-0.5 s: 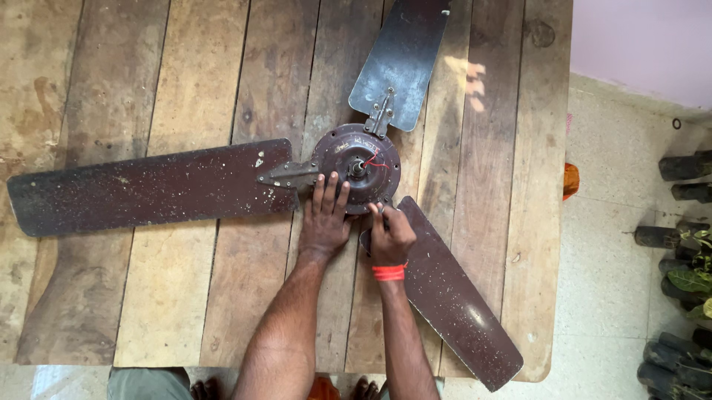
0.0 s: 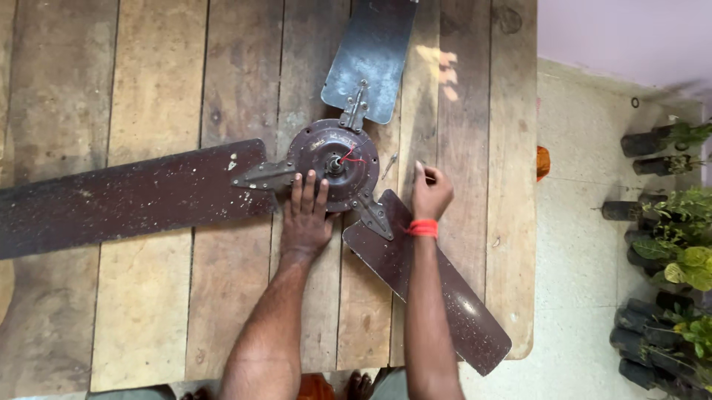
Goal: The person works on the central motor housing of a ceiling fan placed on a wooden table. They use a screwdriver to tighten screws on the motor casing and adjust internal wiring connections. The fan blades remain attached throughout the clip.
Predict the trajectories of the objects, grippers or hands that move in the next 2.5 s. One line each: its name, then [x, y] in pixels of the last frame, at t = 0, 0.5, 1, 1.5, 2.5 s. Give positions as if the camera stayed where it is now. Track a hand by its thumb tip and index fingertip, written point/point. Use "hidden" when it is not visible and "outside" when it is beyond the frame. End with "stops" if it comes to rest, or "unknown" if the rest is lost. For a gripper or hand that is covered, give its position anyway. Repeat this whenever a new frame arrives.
small thin metal screwdriver: [389, 167] [402, 134] [373, 121] [373, 120] [356, 104]
right hand: [418, 163]/[421, 167] [401, 128]/[402, 125] [371, 114]/[374, 107] [371, 114]/[369, 103] [346, 98]/[352, 93]

